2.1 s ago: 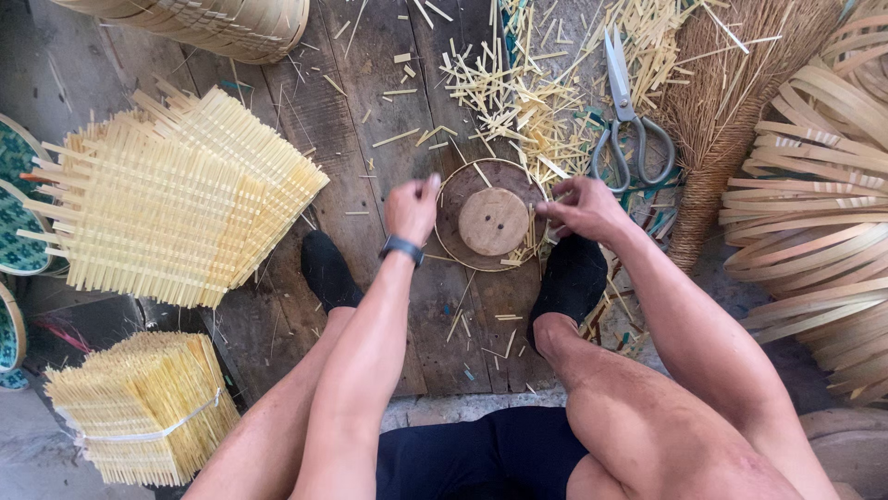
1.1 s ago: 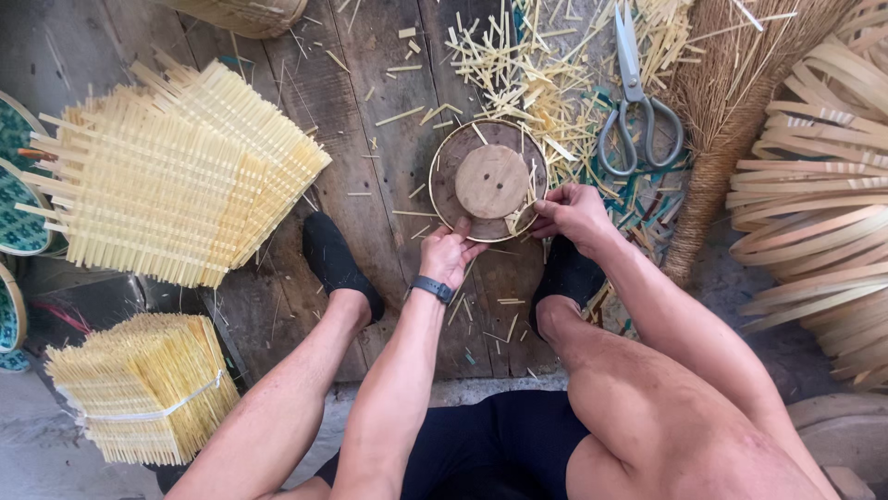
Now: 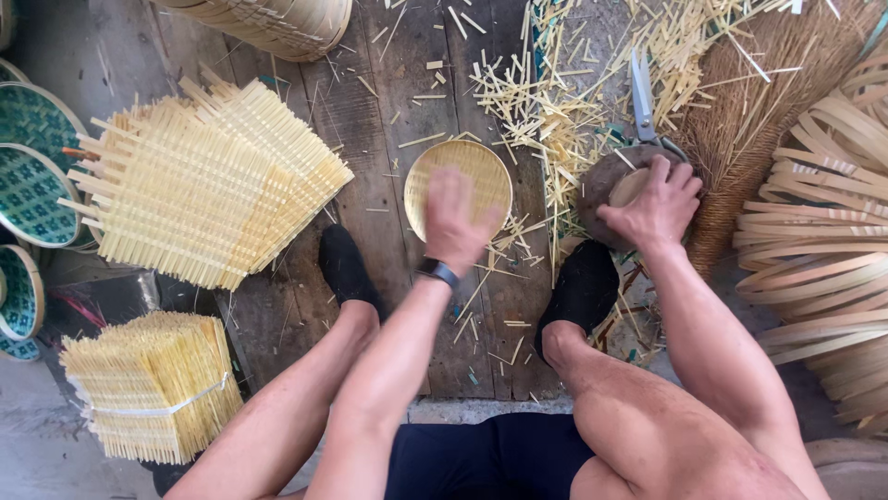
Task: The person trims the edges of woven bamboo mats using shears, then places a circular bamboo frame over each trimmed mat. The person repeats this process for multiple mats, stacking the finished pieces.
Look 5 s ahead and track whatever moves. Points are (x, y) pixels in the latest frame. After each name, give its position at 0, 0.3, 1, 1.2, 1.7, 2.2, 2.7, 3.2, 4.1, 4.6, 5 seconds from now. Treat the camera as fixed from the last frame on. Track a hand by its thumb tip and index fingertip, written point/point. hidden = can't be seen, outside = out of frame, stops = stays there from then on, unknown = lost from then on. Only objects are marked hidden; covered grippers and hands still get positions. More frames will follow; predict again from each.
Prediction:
round wooden mold with knob: (627, 197) (623, 192) (621, 198) (622, 197) (598, 181) (492, 205) (489, 205) hidden hidden hidden hidden
round woven bamboo tray: (458, 192) (482, 161) outside outside outside stops
woven bamboo mat: (178, 199) (178, 199) (178, 199) (178, 199) (178, 199) (178, 199) (165, 210) (448, 211) (477, 190) (494, 206) (494, 206)
left hand: (493, 212)/(464, 181) (471, 228)/(485, 207) outside outside (428, 131)/(423, 122) (371, 210)/(367, 188) (232, 232)/(213, 210) (470, 274)/(477, 257) (432, 216)/(424, 205) (388, 204)/(355, 194) (432, 170)/(424, 147)
right hand: (603, 215)/(660, 161) (599, 208)/(654, 160) (596, 212)/(652, 162) (597, 212)/(651, 161) (592, 195)/(617, 149) (529, 214)/(530, 213) (555, 228)/(551, 231) (565, 194)/(538, 206) (528, 198)/(557, 176) outside outside/(872, 200)

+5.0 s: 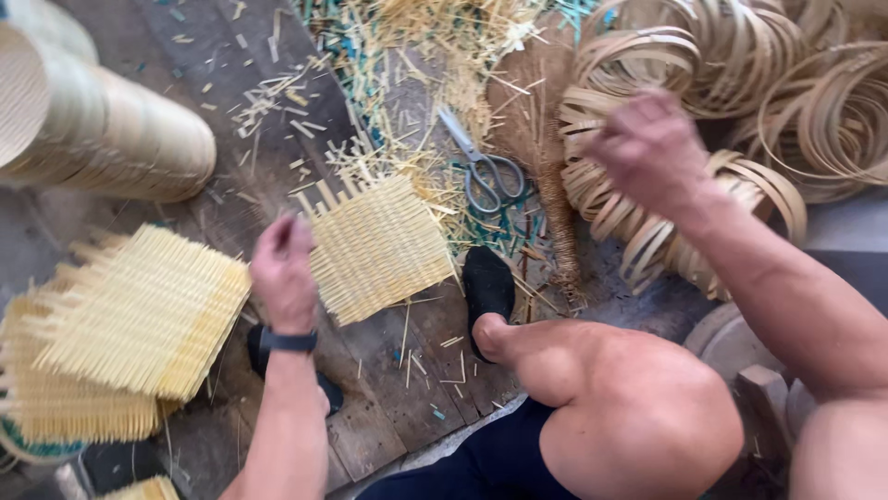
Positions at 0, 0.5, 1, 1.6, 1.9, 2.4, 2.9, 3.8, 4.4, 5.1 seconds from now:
woven bamboo mat: (375, 247) (375, 247) (375, 247) (375, 247) (375, 247) (375, 247) (375, 247) (374, 239) (376, 217) (378, 243)
thin bamboo hoop: hidden (389, 217) (400, 269) (388, 257) (373, 246) (383, 243) (389, 243) (391, 243) (387, 235) (385, 246)
left hand: (302, 227)/(294, 214) (279, 227)/(307, 217) (317, 240)/(315, 265) (296, 243)/(301, 275) (295, 249)/(303, 251) (335, 265)/(327, 255) (340, 259)/(332, 252) (340, 251)/(331, 244) (346, 196)/(347, 193) (346, 197)/(347, 201)
right hand: (609, 144)/(600, 149) (442, 149)/(432, 193) (388, 196)/(431, 214) (402, 183)/(438, 209) (409, 217)/(411, 205) (420, 219)/(424, 211) (423, 218)/(426, 211) (417, 229)/(426, 199) (394, 288)/(358, 243) (367, 176)/(375, 188)

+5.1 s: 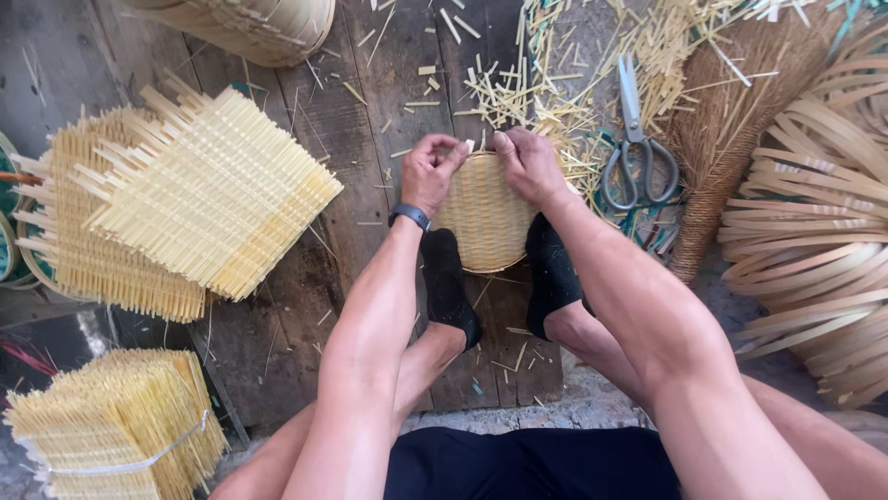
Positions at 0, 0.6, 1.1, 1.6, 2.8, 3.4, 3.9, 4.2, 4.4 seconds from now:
round wooden mold with knob: hidden hidden (475, 212) (490, 213) (497, 217) (501, 227) (501, 227) (505, 227) (497, 226)
woven bamboo mat: (481, 211) (491, 211) (478, 211) (487, 213) (495, 220) (503, 232) (503, 232) (502, 230) (494, 226)
thin bamboo hoop: (481, 211) (490, 208) (478, 213) (490, 213) (495, 219) (501, 230) (501, 230) (504, 228) (495, 226)
large metal shears: (635, 139) (635, 139) (635, 139) (633, 193) (595, 179) (607, 172) (617, 204) (563, 187) (570, 190)
left hand: (464, 145)/(459, 147) (492, 197)/(474, 170) (449, 265)/(445, 230) (514, 243)/(500, 191) (510, 248)/(495, 190) (589, 222)/(564, 198) (510, 111)/(450, 70) (531, 233)/(475, 192) (521, 237)/(480, 186)
right hand: (498, 128)/(499, 142) (817, 229)/(824, 208) (622, 200)/(656, 174) (612, 217)/(632, 203) (600, 201)/(635, 177) (610, 203)/(646, 171) (616, 231)/(650, 197) (579, 210)/(605, 173) (600, 198)/(610, 176)

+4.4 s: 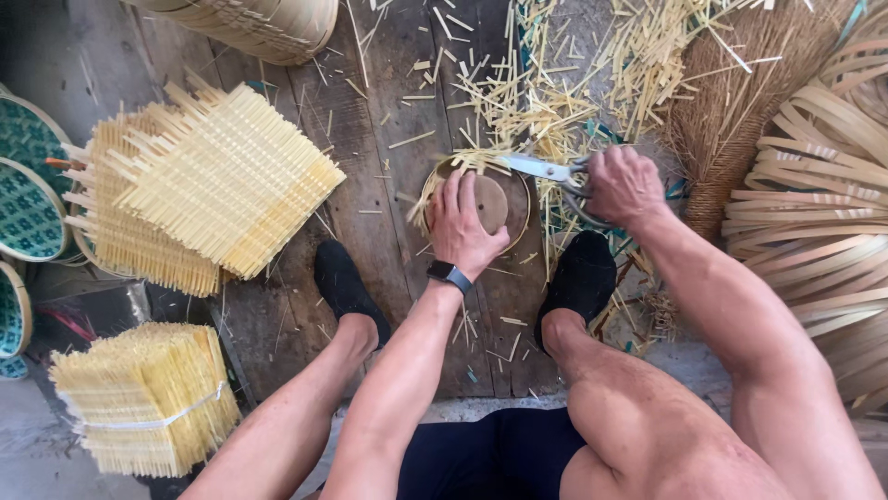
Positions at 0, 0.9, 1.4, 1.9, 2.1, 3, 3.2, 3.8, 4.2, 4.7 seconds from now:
large metal shears: (563, 174) (565, 169) (559, 163) (548, 159) (568, 157) (565, 162) (560, 160) (574, 183) (582, 174) (579, 177)
left hand: (506, 218)/(463, 167) (507, 231)/(456, 177) (500, 240)/(481, 176) (505, 225)/(464, 168) (506, 226)/(457, 168) (494, 234)/(479, 170) (494, 236)/(484, 170) (505, 223)/(467, 167) (504, 227)/(472, 168) (501, 233)/(477, 169)
right hand: (594, 183)/(606, 160) (585, 184)/(606, 159) (585, 178)/(609, 156) (576, 182)/(599, 142) (596, 174)/(607, 150) (593, 187)/(613, 159) (580, 191)/(613, 152) (587, 210)/(622, 180) (591, 200)/(624, 189) (589, 205)/(622, 188)

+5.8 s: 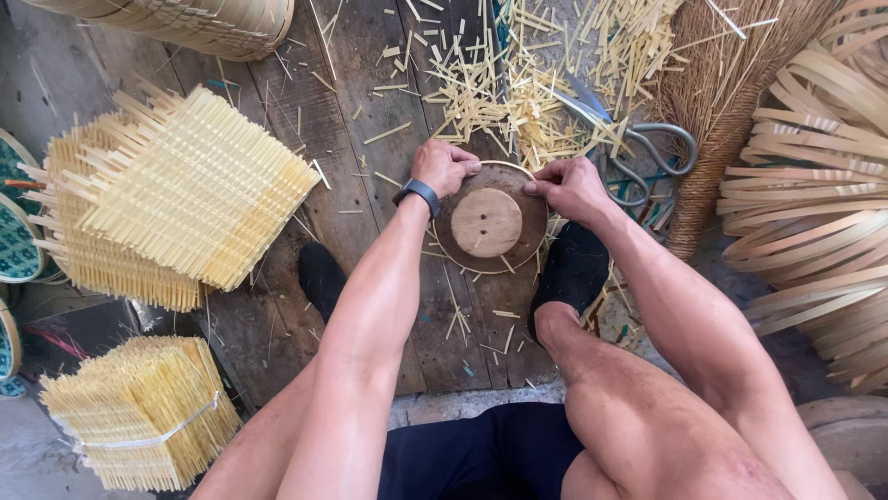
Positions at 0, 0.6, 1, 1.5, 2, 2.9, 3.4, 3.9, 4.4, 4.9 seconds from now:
round wooden mold with knob: (490, 218) (493, 213) (482, 188) (475, 189) (512, 179) (647, 145) (640, 159) (633, 159) (635, 158) (532, 173)
woven bamboo mat: (490, 218) (493, 213) (483, 189) (472, 189) (503, 171) (442, 186) (455, 121) hidden hidden hidden
thin bamboo hoop: (490, 218) (493, 213) (483, 189) (472, 189) (503, 171) (442, 186) (455, 121) hidden hidden hidden
left hand: (477, 164)/(473, 157) (444, 206)/(438, 202) (443, 225)/(457, 223) (443, 233)/(446, 230) (473, 188)/(478, 165) (410, 163)/(392, 153) (430, 196)/(445, 178) outside outside (406, 152)/(389, 134)
right hand: (525, 185)/(533, 180) (540, 203)/(544, 205) (533, 214)/(529, 216) (522, 206)/(542, 183) (513, 199)/(527, 161) (607, 173)/(656, 103) (597, 182)/(636, 119) (591, 186)/(633, 120) (592, 184)/(634, 121) (568, 153)/(555, 129)

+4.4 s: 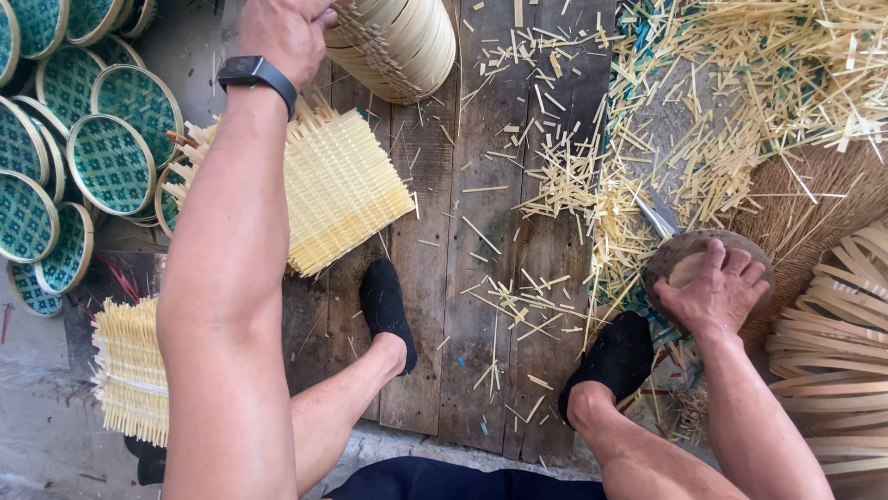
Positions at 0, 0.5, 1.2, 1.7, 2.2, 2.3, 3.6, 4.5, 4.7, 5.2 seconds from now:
round wooden mold with knob: (705, 275) (614, 257) (524, 250) (524, 250) hidden hidden hidden hidden hidden hidden
woven bamboo mat: (336, 187) (336, 187) (316, 178) (326, 171) (531, 249) (530, 248) (560, 257) stops
left hand: (328, 14)/(329, 12) (518, 203)/(502, 185) (350, 231)/(346, 203) (367, 202)/(367, 209) (503, 289)/(491, 265) (487, 268)/(467, 245) (426, 230)/(409, 216) (436, 232)/(422, 216) (441, 233)/(429, 216) (559, 221)/(554, 197)
right hand: (659, 286)/(713, 243) (658, 249)/(647, 227) (598, 288)/(593, 286) (608, 277)/(597, 277) (573, 264)/(580, 251) (572, 263)/(579, 251) outside outside outside outside

